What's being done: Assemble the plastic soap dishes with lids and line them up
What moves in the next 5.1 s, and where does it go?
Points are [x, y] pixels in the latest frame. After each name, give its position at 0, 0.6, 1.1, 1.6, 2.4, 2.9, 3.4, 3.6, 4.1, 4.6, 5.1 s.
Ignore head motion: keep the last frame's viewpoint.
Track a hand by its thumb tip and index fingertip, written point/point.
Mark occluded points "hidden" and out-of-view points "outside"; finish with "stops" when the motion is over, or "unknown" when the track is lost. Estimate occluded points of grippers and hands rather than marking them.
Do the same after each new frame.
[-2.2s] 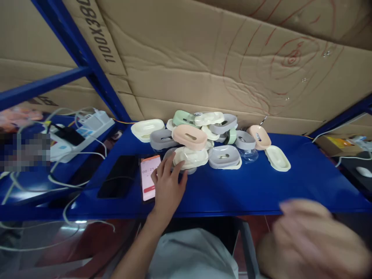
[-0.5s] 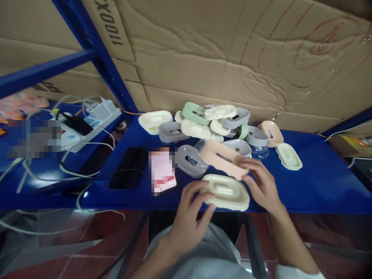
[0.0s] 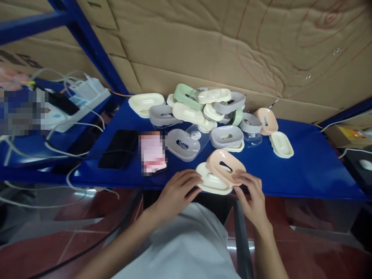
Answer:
peach slotted soap tray: [226, 167] [200, 175] [193, 174] [193, 174] [195, 176] [194, 176] [194, 176] [194, 175] [195, 175] [197, 174] [198, 175]
cream soap dish base: [210, 181] [200, 191] hidden hidden hidden hidden hidden hidden hidden hidden hidden
clear plastic lid: [196, 136] [196, 136] [196, 136] [196, 136] [215, 124] [231, 98] [240, 98] stops
clear plastic lid: [253, 139] [253, 139] [253, 139] [253, 139] [253, 139] [253, 139] [253, 139] [253, 139] [253, 139] [254, 141] [249, 157]
left hand: [201, 189]/[204, 186] [185, 190]/[190, 185] [185, 191]/[188, 186] [187, 189]/[191, 184] [186, 190]/[191, 184] [187, 191]/[192, 184] [187, 190]/[191, 184] [187, 190]/[192, 184] [187, 189]/[192, 184] [187, 188]/[192, 182] [190, 190]/[193, 182]
right hand: [237, 189]/[235, 183] [216, 194]/[207, 186] [210, 194]/[198, 184] [217, 180]/[207, 169] [224, 126]/[219, 119] [231, 94]/[229, 86] [180, 160]/[180, 148] [190, 149]/[187, 141] [246, 153]/[248, 143] [248, 142]/[257, 134] [259, 171]/[261, 159]

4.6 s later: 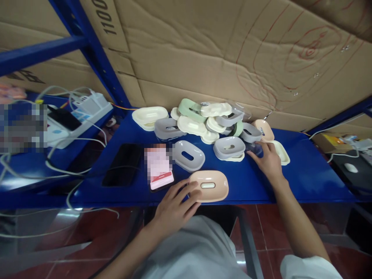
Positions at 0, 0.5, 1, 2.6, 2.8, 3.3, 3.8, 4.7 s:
peach slotted soap tray: [209, 185] [210, 186] [210, 189] [311, 168] [299, 158] stops
clear plastic lid: [255, 150] [254, 166] [210, 185] [313, 165] [301, 156] stops
gray slotted soap tray: [188, 155] [188, 155] [188, 155] [200, 163] [202, 163] [204, 178] [201, 159] [200, 151]
gray slotted soap tray: [229, 147] [229, 147] [229, 147] [229, 147] [229, 147] [231, 150] [238, 157] [219, 176]
cream soap dish base: [237, 158] [237, 158] [237, 158] [237, 158] [237, 158] [234, 163] [231, 168] [223, 181]
left hand: [197, 200]/[201, 193] [199, 202]/[202, 193] [197, 201]/[198, 182] [211, 194]/[219, 183] [201, 186]/[208, 175] [199, 193]/[205, 189] [201, 181]/[209, 166] [208, 195]/[215, 183]
right hand: [249, 150]/[257, 142] [264, 179]/[265, 168] [219, 206]/[216, 190] [305, 171]/[322, 168] [293, 164]/[313, 159] [233, 164]/[228, 154] [240, 170]/[236, 164] [225, 197]/[216, 187]

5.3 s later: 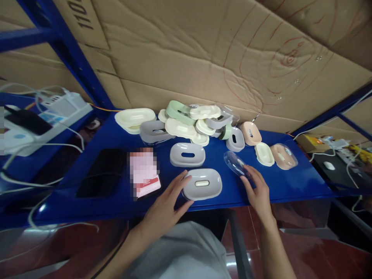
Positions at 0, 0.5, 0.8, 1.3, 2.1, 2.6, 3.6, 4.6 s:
clear plastic lid: [235, 164] [202, 184] [202, 183] [201, 184] [287, 133] [273, 132] [273, 136] [273, 136]
gray slotted soap tray: [188, 155] [188, 155] [188, 155] [188, 155] [188, 155] [188, 155] [188, 155] [203, 167]
gray slotted soap tray: [202, 184] [201, 187] [200, 187] [200, 188] [286, 135] [272, 135] [273, 138] [273, 138]
cream soap dish base: [264, 153] [264, 153] [264, 153] [264, 153] [264, 153] [264, 153] [264, 153] [207, 182]
left hand: [188, 198]/[192, 177] [189, 200]/[190, 176] [190, 199]/[191, 176] [190, 199]/[190, 177] [188, 198]/[194, 184] [188, 198]/[194, 188] [188, 195]/[196, 182] [197, 181]/[203, 175]
right hand: [241, 178]/[242, 166] [214, 199]/[207, 187] [213, 198]/[208, 184] [209, 199]/[208, 180] [284, 140]/[297, 134] [271, 135]/[283, 134] [253, 161]/[259, 156] [212, 186]/[210, 171]

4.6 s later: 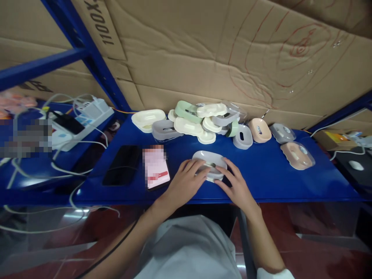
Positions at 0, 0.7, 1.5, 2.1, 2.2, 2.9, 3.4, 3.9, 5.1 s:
clear plastic lid: [235, 110] [235, 110] [235, 110] [235, 110] [235, 110] [235, 110] [235, 110] [246, 129] [205, 172]
gray slotted soap tray: [209, 163] [207, 172] [204, 182] [209, 183] [209, 185] [207, 182] [211, 177] [210, 176] [207, 176]
gray slotted soap tray: [242, 136] [242, 136] [216, 169] [210, 172] [211, 173] [216, 165] [235, 152] [228, 153] [228, 153]
left hand: [203, 176]/[209, 170] [197, 184]/[203, 177] [197, 186]/[202, 169] [198, 187]/[202, 176] [199, 187]/[202, 176] [200, 190]/[201, 164] [201, 191]/[204, 179] [200, 190]/[204, 179] [200, 190]/[202, 166]
right hand: [218, 181]/[216, 166] [250, 141]/[248, 139] [223, 187]/[217, 177] [215, 192]/[208, 180] [215, 193]/[208, 181] [224, 183]/[219, 174] [242, 156]/[241, 146] [248, 135]/[245, 134] [209, 189]/[205, 167]

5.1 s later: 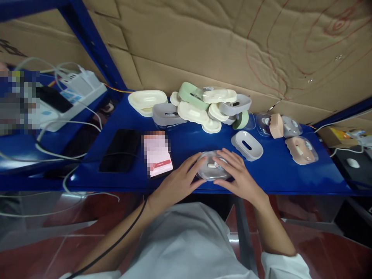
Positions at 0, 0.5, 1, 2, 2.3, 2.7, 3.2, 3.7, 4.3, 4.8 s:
clear plastic lid: [213, 164] [213, 165] [213, 166] [219, 168] [218, 168] [218, 169] [218, 169] [221, 176] [278, 137] [275, 126]
gray slotted soap tray: [213, 167] [213, 167] [212, 169] [217, 171] [216, 171] [216, 171] [217, 171] [219, 178] [275, 140] [274, 129]
peach slotted soap tray: [277, 126] [277, 126] [277, 126] [278, 125] [267, 121] [262, 122] [258, 125] stops
left hand: [205, 181]/[208, 156] [205, 180]/[210, 157] [205, 181]/[209, 158] [205, 183]/[209, 162] [204, 183]/[209, 162] [204, 183]/[209, 162] [204, 183]/[209, 163] [204, 188]/[212, 165] [202, 182]/[207, 172] [202, 181]/[208, 173]
right hand: [214, 181]/[212, 158] [213, 181]/[214, 157] [213, 183]/[213, 161] [268, 131]/[279, 123] [262, 131]/[261, 126] [265, 124]/[269, 118] [263, 131]/[272, 119] [226, 192]/[229, 165] [271, 141]/[288, 136] [271, 137]/[282, 131]

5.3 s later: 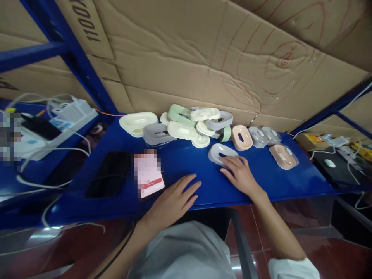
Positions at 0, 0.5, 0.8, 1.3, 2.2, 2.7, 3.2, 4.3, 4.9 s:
gray slotted soap tray: [223, 154] [203, 179] [202, 180] [202, 180] [204, 180] [204, 180] [204, 180] [203, 173] [205, 176]
peach slotted soap tray: [242, 137] [247, 140] [225, 162] [226, 161] [231, 159] stops
gray slotted soap tray: [219, 120] [219, 120] [219, 120] [219, 120] [227, 125] [239, 128] [244, 139] stops
cream soap dish base: [205, 115] [205, 115] [205, 115] [205, 115] [205, 115] [205, 115] [203, 115] [205, 191] [205, 193]
left hand: [194, 195]/[201, 183] [194, 195]/[201, 180] [193, 194]/[196, 170] [192, 194]/[198, 182] [195, 195]/[201, 184] [195, 195]/[202, 185] [195, 195]/[201, 185] [191, 190]/[198, 178] [197, 193]/[200, 180]
right hand: [223, 170]/[219, 160] [245, 149]/[247, 146] [234, 183]/[233, 176] [236, 174]/[235, 170] [230, 132]/[227, 126] [239, 126]/[240, 120] [210, 122]/[210, 121] [216, 191]/[213, 183] [216, 187]/[215, 172]

